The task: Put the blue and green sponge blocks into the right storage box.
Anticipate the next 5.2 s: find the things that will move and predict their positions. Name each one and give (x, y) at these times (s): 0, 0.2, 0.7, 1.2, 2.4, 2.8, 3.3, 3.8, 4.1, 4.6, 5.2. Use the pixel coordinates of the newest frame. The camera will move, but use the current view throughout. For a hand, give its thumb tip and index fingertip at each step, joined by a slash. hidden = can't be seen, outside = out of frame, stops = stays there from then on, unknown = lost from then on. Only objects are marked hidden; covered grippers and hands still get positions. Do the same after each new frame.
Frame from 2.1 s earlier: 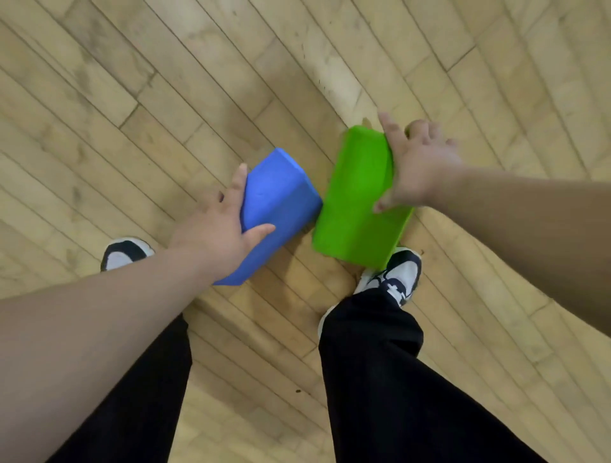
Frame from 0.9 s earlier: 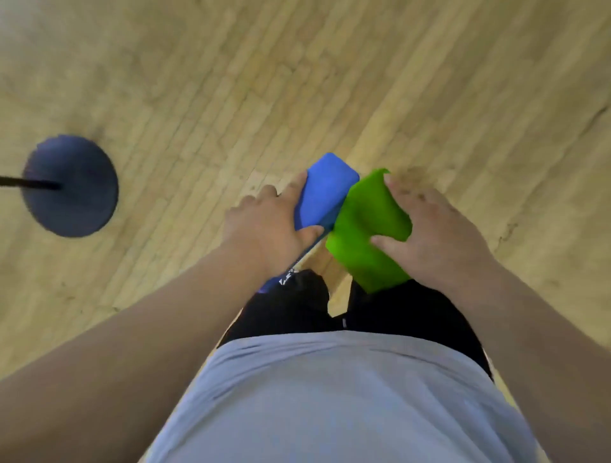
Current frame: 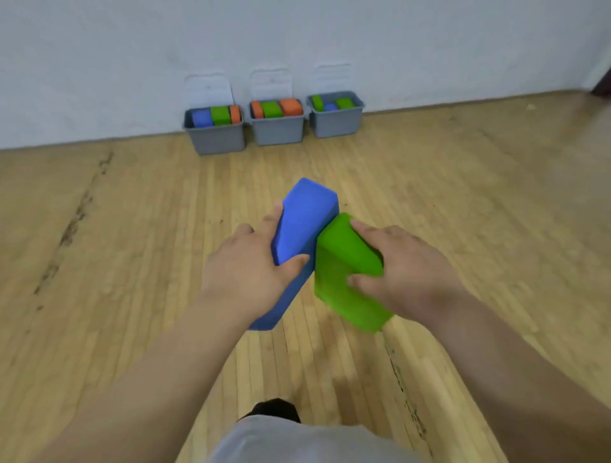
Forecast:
blue sponge block: (296, 243) (169, 80) (179, 20) (311, 25) (319, 4) (330, 7) (328, 16) (334, 61) (332, 73) (334, 71) (345, 73)
green sponge block: (353, 272) (266, 146) (255, 94) (330, 79) (338, 31) (351, 18) (350, 35) (350, 72) (347, 87) stops
left hand: (305, 250)/(279, 196) (255, 163)/(234, 105) (250, 115)/(241, 76) (310, 90)/(299, 71) (314, 38)/(305, 32) (321, 32)/(312, 31) (323, 38)/(318, 37) (329, 78)/(323, 75) (326, 88)/(321, 84) (326, 83)/(322, 81) (327, 100)/(320, 92)
right hand: (350, 276)/(354, 216) (301, 182)/(318, 124) (285, 135)/(299, 92) (331, 114)/(335, 90) (341, 48)/(347, 40) (351, 36)/(352, 30) (351, 42)/(355, 39) (351, 78)/(348, 75) (342, 97)/(342, 92) (340, 89)/(343, 87) (348, 86)/(349, 82)

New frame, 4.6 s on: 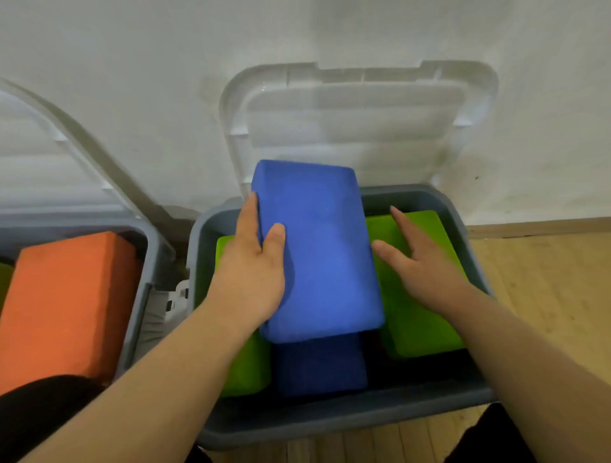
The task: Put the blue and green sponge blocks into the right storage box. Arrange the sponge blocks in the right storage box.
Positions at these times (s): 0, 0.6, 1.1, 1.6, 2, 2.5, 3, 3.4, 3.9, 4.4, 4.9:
blue sponge block: (317, 250) (412, 264) (433, 264) stops
green sponge block: (239, 344) (255, 323) (304, 248) (405, 164) (426, 205) (364, 232) (350, 217) (345, 210) stops
left hand: (274, 223)/(252, 188) (280, 290)/(252, 230) (312, 219)/(275, 144) (382, 224)/(372, 121) (404, 280)/(399, 186) (367, 247)/(352, 186) (346, 223)/(319, 190) (283, 260)/(262, 212) (179, 362)/(168, 298) (183, 339)/(182, 274) (183, 335)/(187, 273)
right hand: (371, 242)/(387, 207) (425, 241)/(435, 198) (397, 242)/(408, 200) (413, 221)/(469, 149) (462, 174)/(440, 157) (420, 187)/(423, 152) (386, 209)/(418, 150) (353, 254)/(360, 212) (246, 346)/(237, 304) (229, 311)/(224, 277) (241, 302)/(239, 264)

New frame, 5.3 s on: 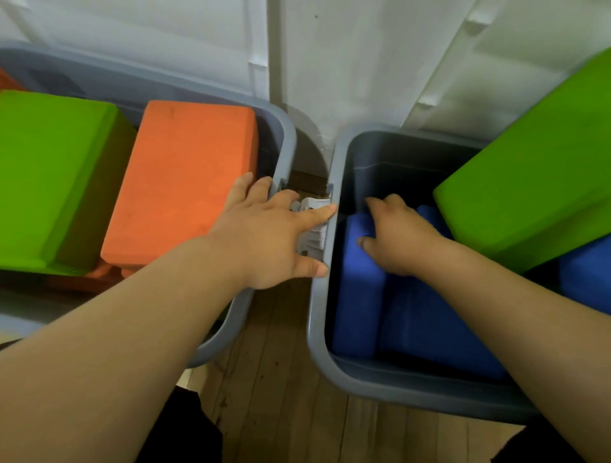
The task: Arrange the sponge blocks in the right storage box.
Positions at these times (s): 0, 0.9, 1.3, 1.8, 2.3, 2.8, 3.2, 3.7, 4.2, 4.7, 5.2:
green sponge block: (535, 177) (535, 177) (535, 177) (562, 167) (556, 169) (512, 158) (468, 122) (408, 174) (395, 184) (394, 189) (394, 189)
blue sponge block: (359, 286) (373, 277) (365, 300) (363, 305) stops
blue sponge block: (434, 320) (434, 320) (434, 320) (434, 320) (434, 320) (434, 320) (434, 320) (434, 320) (434, 320) (445, 290) (442, 294)
left hand: (332, 261)/(337, 194) (331, 253)/(338, 193) (330, 266)/(338, 193) (426, 250)/(421, 143) (566, 259)/(566, 163) outside/(599, 52) (546, 139)/(498, 77) (455, 214)/(430, 150) (413, 224)/(419, 195) (391, 276)/(428, 186) (384, 286)/(413, 184)
right hand: (359, 240)/(370, 207) (386, 254)/(398, 209) (362, 324)/(375, 231) (521, 200)/(540, 138) outside (574, 179)/outside (498, 201)/(498, 147) (454, 281)/(452, 225) (474, 277)/(466, 231) (438, 304)/(448, 253) (407, 263)/(442, 202)

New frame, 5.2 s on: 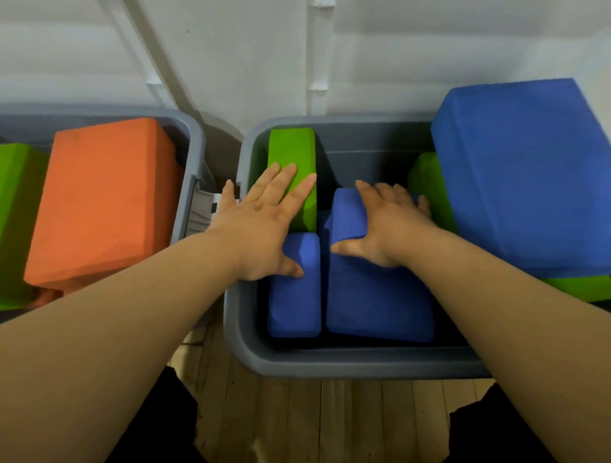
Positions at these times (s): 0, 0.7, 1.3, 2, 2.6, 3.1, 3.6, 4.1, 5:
blue sponge block: (377, 267) (378, 256) (350, 118) (237, 146) (246, 179) (227, 217) (235, 89) (433, 71) (96, 152)
blue sponge block: hidden hidden (363, 293) (363, 293) (363, 279) (368, 280) (482, 95) (554, 101) (526, 103)
left hand: (306, 270)/(310, 168) (300, 270)/(307, 179) (336, 158)/(309, 79) (297, 122)/(261, 32) (294, 152)/(254, 73) (280, 152)/(233, 77) outside (319, 13)/outside (151, 111)/(24, 10)
right hand: (329, 244)/(361, 180) (349, 241)/(342, 157) (381, 141)/outside (300, 236)/(311, 157) (336, 259)/(354, 195) (342, 272)/(342, 191) (474, 44)/outside outside (315, 187)/(321, 146)

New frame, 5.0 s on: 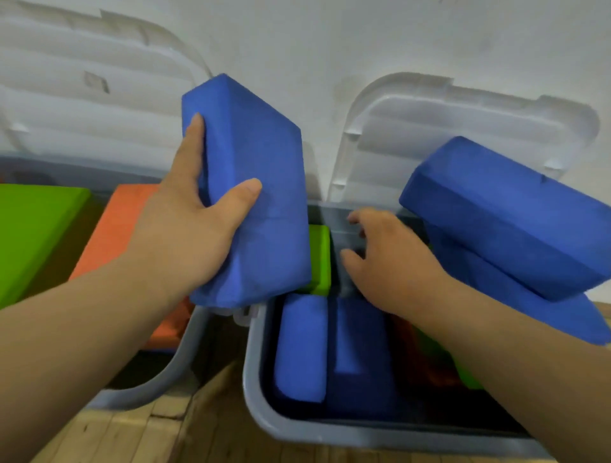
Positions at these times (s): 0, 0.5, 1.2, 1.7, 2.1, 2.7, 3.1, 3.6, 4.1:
blue sponge block: (250, 191) (260, 201) (258, 204) (249, 212) (251, 262) (257, 248) (225, 258) (413, 271) (397, 261)
blue sponge block: (361, 355) (361, 355) (364, 354) (364, 337) (372, 350) (341, 359) (361, 365) stops
left hand: (251, 176)/(190, 108) (262, 184)/(211, 128) (258, 182)/(211, 137) (250, 185)/(192, 127) (258, 230)/(208, 170) (266, 221)/(238, 170) (218, 211)/(179, 175) (312, 293)/(288, 253) (301, 336)/(302, 280)
right hand: (343, 250)/(349, 220) (348, 315)/(355, 288) (337, 313)/(356, 272) (339, 324)/(360, 275) (349, 320)/(372, 281) (335, 368)/(351, 302) (348, 362)/(359, 289) (461, 296)/(492, 235) (407, 259)/(456, 209)

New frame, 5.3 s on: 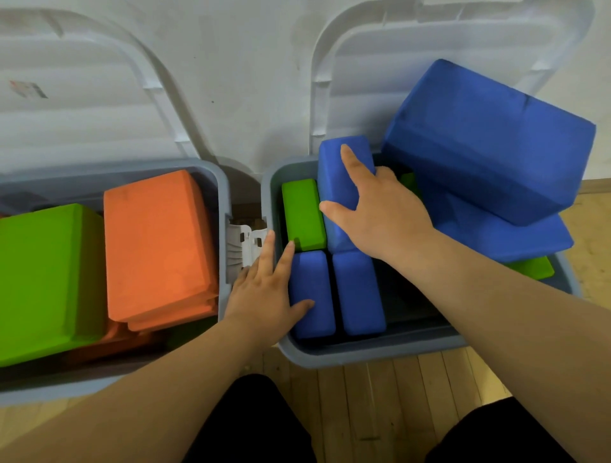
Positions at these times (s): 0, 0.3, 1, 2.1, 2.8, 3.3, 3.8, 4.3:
blue sponge block: (346, 191) (340, 206) (339, 211) (379, 196) stops
blue sponge block: (490, 141) (490, 141) (490, 141) (485, 139) (452, 133) (418, 153) (430, 207) (444, 242)
left hand: (314, 299)/(290, 237) (313, 299)/(291, 238) (308, 300)/(292, 240) (509, 206)/(473, 128) (555, 185)/(457, 88) (482, 145)/(404, 86) (445, 192)/(407, 159) (379, 301)/(370, 250)
right hand: (325, 201)/(349, 144) (326, 210)/(340, 174) (330, 231)/(339, 190) (559, 167)/(608, 129) (551, 125)/(571, 95) (472, 215)/(477, 142) (437, 291)/(508, 158) (445, 273)/(480, 187)

